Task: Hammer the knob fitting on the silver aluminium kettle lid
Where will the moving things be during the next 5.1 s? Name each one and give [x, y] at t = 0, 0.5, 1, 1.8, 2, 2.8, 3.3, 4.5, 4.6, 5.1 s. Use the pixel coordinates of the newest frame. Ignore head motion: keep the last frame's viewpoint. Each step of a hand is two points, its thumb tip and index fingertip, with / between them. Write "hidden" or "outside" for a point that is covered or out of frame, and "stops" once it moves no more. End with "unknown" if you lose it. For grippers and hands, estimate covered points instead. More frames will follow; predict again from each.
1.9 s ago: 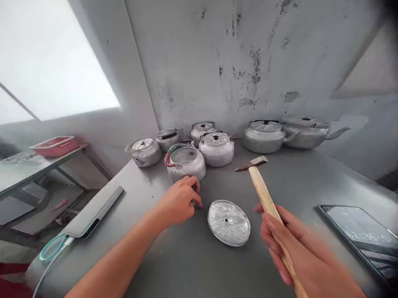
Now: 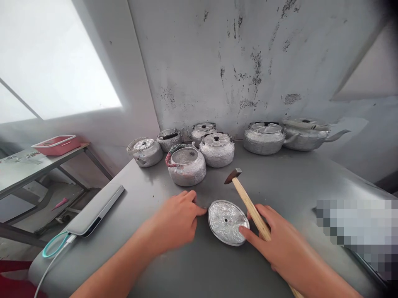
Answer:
wooden-handled hammer: [254, 213] [260, 208] [261, 208] [258, 209] [257, 208] [257, 209] [256, 210] stops
silver aluminium kettle lid: [228, 223] [240, 234] [242, 233] [242, 237] [242, 237] [242, 238] [240, 239] [240, 242] stops
left hand: [194, 218]/[206, 221] [211, 215]/[212, 198] [211, 222]/[209, 205] [212, 188]/[219, 191] [217, 192]/[220, 193] [207, 181]/[204, 192] [204, 176]/[208, 189] [201, 174]/[206, 185] [201, 174]/[202, 187] [206, 180]/[208, 188]
right hand: [245, 224]/[251, 226] [260, 227]/[256, 219] [261, 228]/[257, 221] [263, 232]/[257, 224] [262, 232]/[256, 224] [263, 233]/[255, 224] [262, 235]/[256, 225] [260, 238]/[252, 227] stops

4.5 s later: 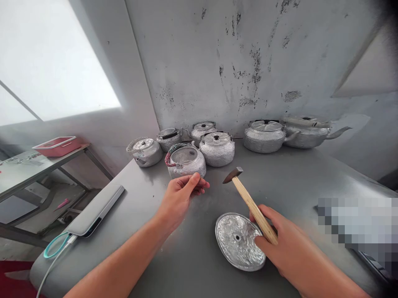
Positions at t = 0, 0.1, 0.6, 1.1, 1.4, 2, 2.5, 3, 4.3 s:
wooden-handled hammer: [255, 211] [255, 211] [255, 211] [255, 210] [253, 213] [238, 221] [243, 223] [248, 223] [264, 204]
left hand: [200, 173]/[205, 184] [200, 173]/[202, 187] [205, 179]/[208, 187] [209, 184]/[203, 190] [206, 179]/[209, 187] [184, 170]/[186, 189] [185, 173]/[188, 186] [181, 174]/[186, 184] [208, 180]/[204, 192]
right hand: [261, 237]/[253, 226] [261, 237]/[253, 228] [263, 238]/[254, 228] [262, 237]/[254, 228] [263, 237]/[251, 229] [237, 225]/[253, 252] [246, 235]/[257, 255] [255, 242]/[256, 245] [249, 201]/[267, 218]

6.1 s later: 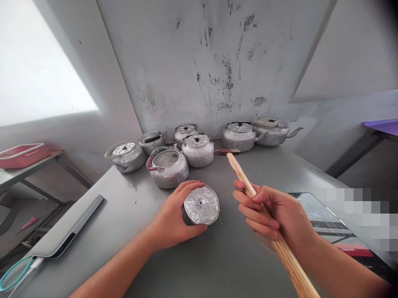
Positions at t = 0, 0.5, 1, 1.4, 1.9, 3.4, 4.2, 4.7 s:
wooden-handled hammer: [256, 199] [257, 199] [243, 201] [236, 200] [230, 212] [231, 215] [232, 213] [243, 206]
silver aluminium kettle lid: [201, 205] [200, 204] [193, 203] [193, 199] [198, 199] [195, 203] [198, 208] [206, 205]
left hand: [204, 228]/[205, 187] [203, 227]/[202, 183] [193, 204]/[193, 181] [190, 198]/[192, 181] [192, 193]/[193, 183] [202, 225]/[198, 184] [203, 233]/[202, 187] [204, 237]/[201, 169]
right hand: [253, 198]/[247, 189] [252, 197]/[246, 188] [230, 193]/[228, 201] [231, 197]/[235, 217] [223, 208]/[224, 221] [226, 214]/[230, 240] [231, 209]/[230, 233] [228, 204]/[239, 227]

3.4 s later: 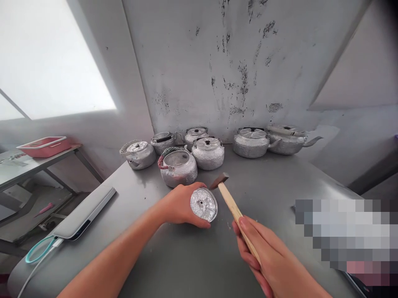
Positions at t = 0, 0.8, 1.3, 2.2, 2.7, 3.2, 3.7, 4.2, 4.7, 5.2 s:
wooden-handled hammer: [240, 220] [241, 218] [254, 212] [253, 214] [251, 214] [250, 215] stops
silver aluminium kettle lid: [203, 205] [206, 210] [215, 207] [221, 221] [219, 223] [218, 224] stops
left hand: [210, 227]/[207, 186] [211, 235]/[211, 189] [213, 239]/[212, 171] [195, 175]/[208, 172] [194, 174]/[203, 169] [202, 181]/[205, 175] [195, 172]/[205, 179] [203, 185]/[199, 186] [197, 174]/[207, 182] [197, 173]/[211, 185]
right hand: [236, 219]/[238, 245] [240, 215]/[238, 238] [238, 208]/[249, 233] [235, 221]/[240, 221] [234, 222]/[238, 222] [233, 222]/[238, 223] stops

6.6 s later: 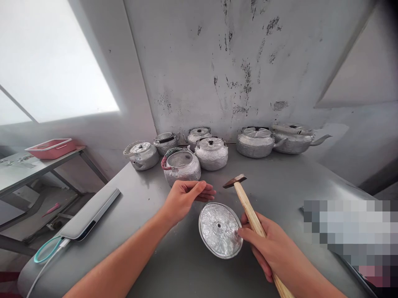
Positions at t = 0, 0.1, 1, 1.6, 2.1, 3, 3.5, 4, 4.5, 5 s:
wooden-handled hammer: [252, 218] [252, 218] [252, 217] [252, 217] [251, 217] [252, 217] [252, 217] [259, 211] [241, 226] [240, 227]
silver aluminium kettle lid: [221, 230] [221, 230] [220, 231] [220, 231] [221, 231] [220, 232] [220, 229] [213, 209] [206, 204] [204, 202]
left hand: [209, 181]/[214, 188] [210, 185]/[212, 190] [212, 191]/[209, 190] [205, 179]/[210, 182] [203, 180]/[204, 177] [206, 186]/[197, 184] [204, 178]/[202, 188] [209, 197]/[199, 209] [198, 191]/[195, 202] [201, 187]/[202, 189]
right hand: [236, 227]/[242, 230] [235, 227]/[241, 230] [237, 226]/[241, 228] [234, 226]/[239, 229] [236, 226]/[240, 227] [235, 227]/[239, 228] [235, 225]/[240, 228] [244, 211]/[245, 221] [238, 225]/[244, 250] [241, 223]/[237, 247]

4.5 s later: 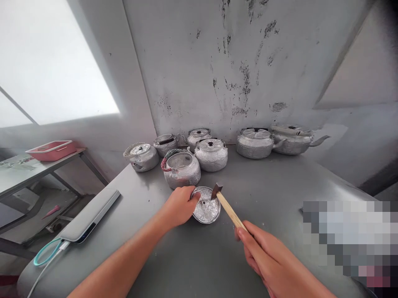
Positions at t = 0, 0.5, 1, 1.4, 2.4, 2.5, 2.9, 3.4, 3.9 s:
wooden-handled hammer: [241, 228] [240, 228] [243, 222] [242, 222] [239, 237] [238, 237] [307, 201] [347, 208] [246, 225]
left hand: [198, 193]/[195, 204] [201, 189]/[202, 191] [214, 222]/[205, 186] [215, 221]/[204, 187] [218, 238]/[208, 190] [217, 238]/[209, 191] [215, 231]/[207, 191] [217, 233]/[209, 192] [213, 227]/[204, 188]
right hand: [238, 226]/[244, 251] [241, 225]/[238, 248] [244, 224]/[237, 241] [243, 219]/[239, 236] [238, 240]/[239, 261] [238, 239]/[240, 263] [287, 201]/[300, 214] [327, 201]/[348, 213] [242, 219]/[242, 244]

